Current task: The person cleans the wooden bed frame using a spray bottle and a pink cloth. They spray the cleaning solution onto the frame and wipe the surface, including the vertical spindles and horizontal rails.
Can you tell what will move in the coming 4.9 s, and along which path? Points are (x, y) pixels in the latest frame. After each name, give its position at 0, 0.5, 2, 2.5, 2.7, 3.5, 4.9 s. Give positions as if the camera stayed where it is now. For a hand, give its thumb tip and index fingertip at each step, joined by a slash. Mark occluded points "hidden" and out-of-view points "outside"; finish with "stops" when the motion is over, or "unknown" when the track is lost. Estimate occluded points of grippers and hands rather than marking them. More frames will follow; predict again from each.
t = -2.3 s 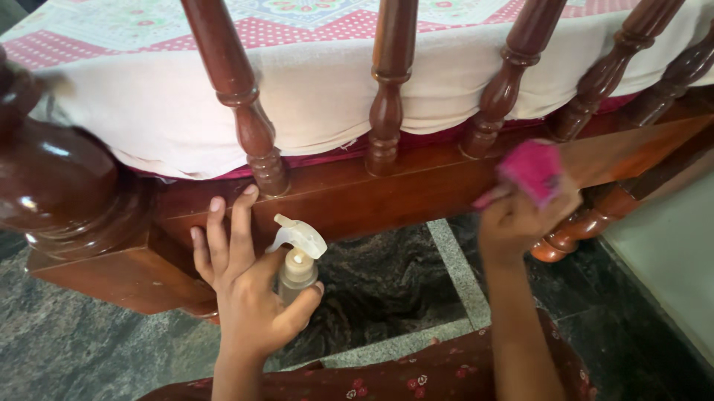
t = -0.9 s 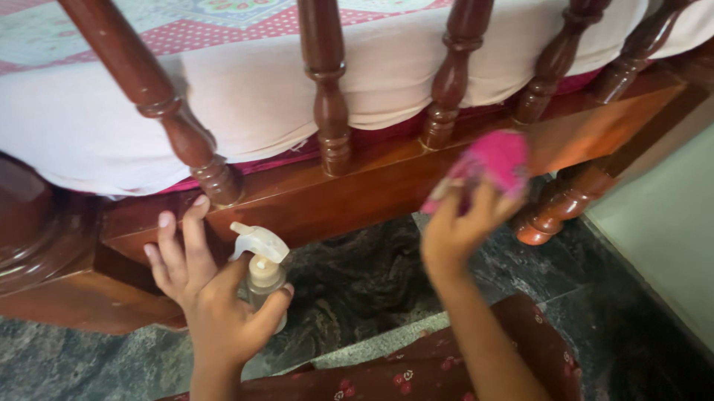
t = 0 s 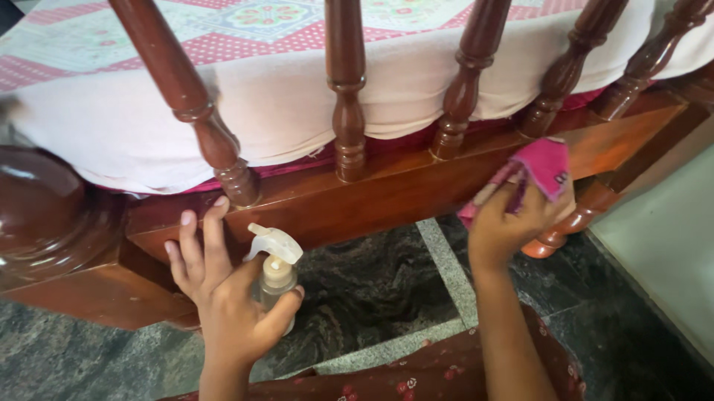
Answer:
clear spray bottle: (278, 281) (277, 278) (87, 336) (83, 348) (81, 348) (90, 347) (98, 340)
pink cloth: (533, 173) (386, 212) (205, 276) (123, 221) (144, 249) (300, 250) (313, 245)
left hand: (297, 293)/(276, 263) (294, 292)/(274, 260) (123, 339)/(80, 289) (119, 353)/(87, 302) (117, 355)/(89, 305) (126, 354)/(90, 299) (133, 348)/(102, 295)
right hand: (511, 178)/(519, 162) (382, 230)/(396, 201) (216, 300)/(196, 292) (128, 256)/(99, 223) (155, 231)/(153, 201) (306, 245)/(303, 228) (327, 198)/(321, 179)

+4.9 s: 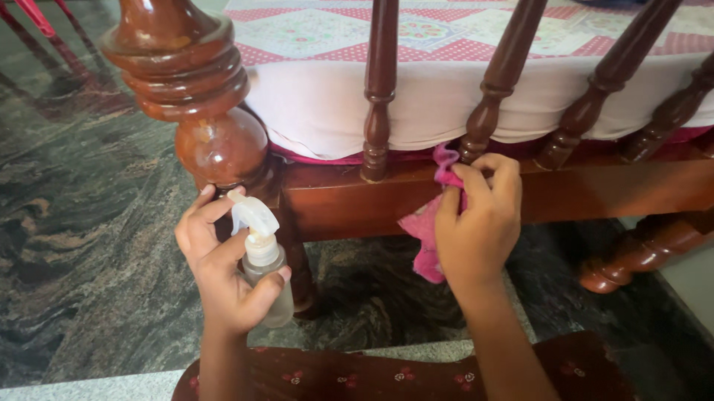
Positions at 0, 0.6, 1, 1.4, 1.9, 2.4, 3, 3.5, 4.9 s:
pink cloth: (435, 223) (416, 220) (422, 175) (404, 188) (354, 180) (303, 184) (361, 318) (348, 220) (476, 226)
right hand: (454, 186)/(454, 169) (424, 214)/(417, 167) (409, 210)/(418, 170) (389, 220)/(393, 177) (356, 218)/(350, 176) (302, 222)/(281, 172) (354, 292)/(337, 281) (305, 258)/(319, 208) (460, 219)/(502, 195)

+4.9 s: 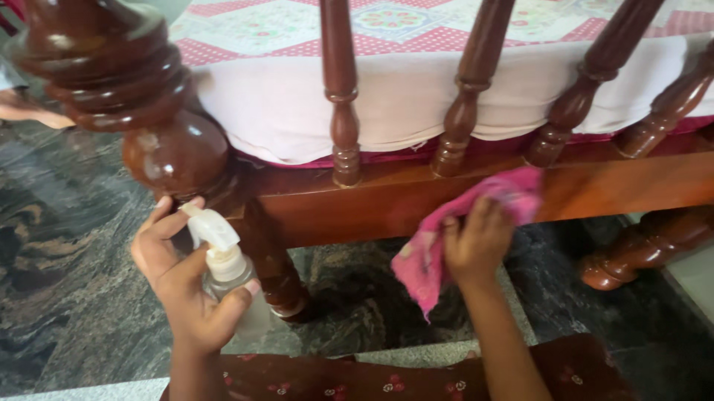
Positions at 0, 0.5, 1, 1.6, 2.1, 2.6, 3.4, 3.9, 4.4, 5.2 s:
pink cloth: (463, 223) (473, 223) (465, 220) (470, 226) (440, 222) (571, 238) (422, 282) (445, 326) (552, 192) (512, 195)
left hand: (254, 286)/(230, 241) (258, 284)/(234, 249) (255, 284)/(238, 256) (255, 280)/(236, 265) (256, 280)/(236, 265) (255, 283)/(239, 262) (260, 281)/(237, 260) (257, 282)/(236, 260) (258, 283)/(237, 263) (258, 288)/(233, 250)
right hand: (446, 216)/(488, 190) (443, 230)/(491, 207) (442, 229)/(481, 202) (443, 225)/(483, 205) (407, 235)/(441, 199) (564, 197)/(637, 187) (392, 257)/(402, 233) (426, 293)/(409, 275) (502, 207)/(565, 183) (459, 220)/(509, 190)

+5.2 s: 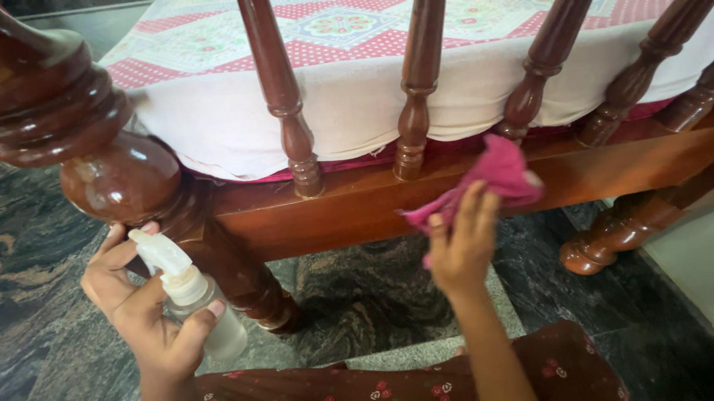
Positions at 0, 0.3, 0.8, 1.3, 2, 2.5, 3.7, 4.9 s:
pink cloth: (485, 187) (587, 195) (424, 219) (517, 191) (659, 193) (629, 172) (615, 176) (429, 200)
left hand: (220, 304)/(194, 266) (219, 304)/(196, 269) (217, 299)/(195, 273) (220, 302)/(195, 268) (212, 290)/(185, 272) (222, 291)/(199, 280) (218, 296)/(185, 264) (217, 296)/(187, 269)
right hand: (434, 216)/(481, 183) (562, 185)/(619, 172) (388, 252)/(426, 208) (476, 206)/(521, 180) (631, 196)/(688, 178) (572, 180)/(634, 163) (574, 165)/(640, 156) (382, 243)/(407, 201)

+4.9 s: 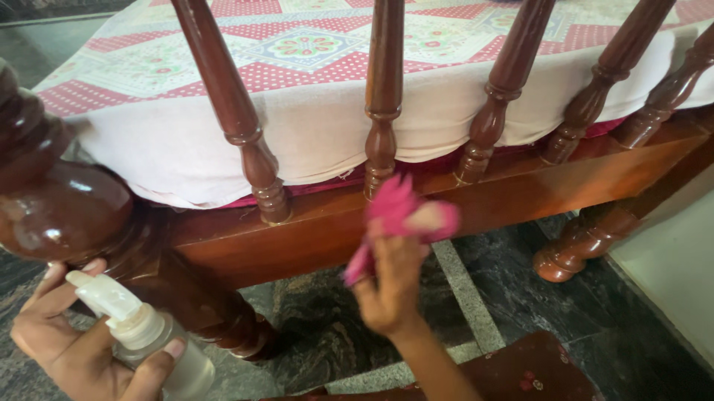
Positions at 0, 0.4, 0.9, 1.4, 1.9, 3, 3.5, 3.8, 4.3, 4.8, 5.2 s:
pink cloth: (399, 221) (502, 197) (446, 220) (502, 198) (403, 229) (425, 218) (521, 207) (425, 223) (531, 197) (389, 240) (525, 206)
left hand: (172, 339)/(139, 310) (175, 341)/(150, 317) (178, 342)/(151, 318) (177, 341)/(146, 318) (172, 343)/(141, 319) (174, 344)/(141, 318) (167, 347)/(138, 319) (179, 344)/(156, 319) (181, 342)/(153, 318) (185, 337)/(155, 307) (181, 344)/(153, 306)
right hand: (354, 266)/(377, 223) (457, 219)/(490, 191) (397, 241)/(433, 211) (453, 224)/(489, 195) (378, 257)/(379, 227) (394, 239)/(432, 204) (511, 214)/(548, 189) (369, 259)/(393, 231) (504, 213)/(533, 193) (354, 272)/(359, 255) (496, 220)/(519, 206)

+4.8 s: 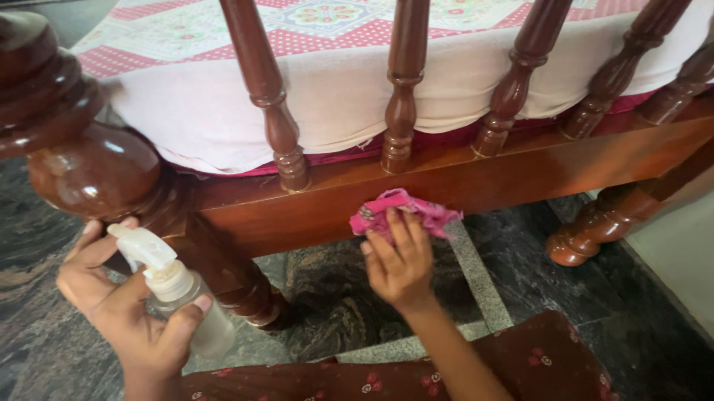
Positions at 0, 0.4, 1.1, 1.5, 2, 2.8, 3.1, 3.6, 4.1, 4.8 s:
clear spray bottle: (177, 292) (174, 296) (167, 295) (170, 294) (166, 296) (172, 300) (162, 301) (164, 301) (164, 304) (172, 303)
pink cloth: (402, 215) (542, 185) (573, 160) outside (647, 183) (636, 147) (612, 135) (531, 169) (408, 200) (336, 225)
left hand: (207, 293)/(178, 266) (203, 299)/(176, 264) (192, 301)/(173, 278) (198, 297)/(167, 272) (191, 299)/(167, 274) (194, 298)/(169, 285) (184, 298)/(165, 282) (186, 305)/(169, 278) (191, 311)/(168, 277) (193, 306)/(174, 269)
right hand: (366, 246)/(372, 228) (511, 198)/(536, 185) (533, 178)/(561, 166) (678, 157)/outside (635, 190)/(664, 177) (653, 146)/(666, 140) (628, 143)/(629, 133) (524, 179)/(532, 170) (399, 222)/(394, 221) (325, 246)/(320, 239)

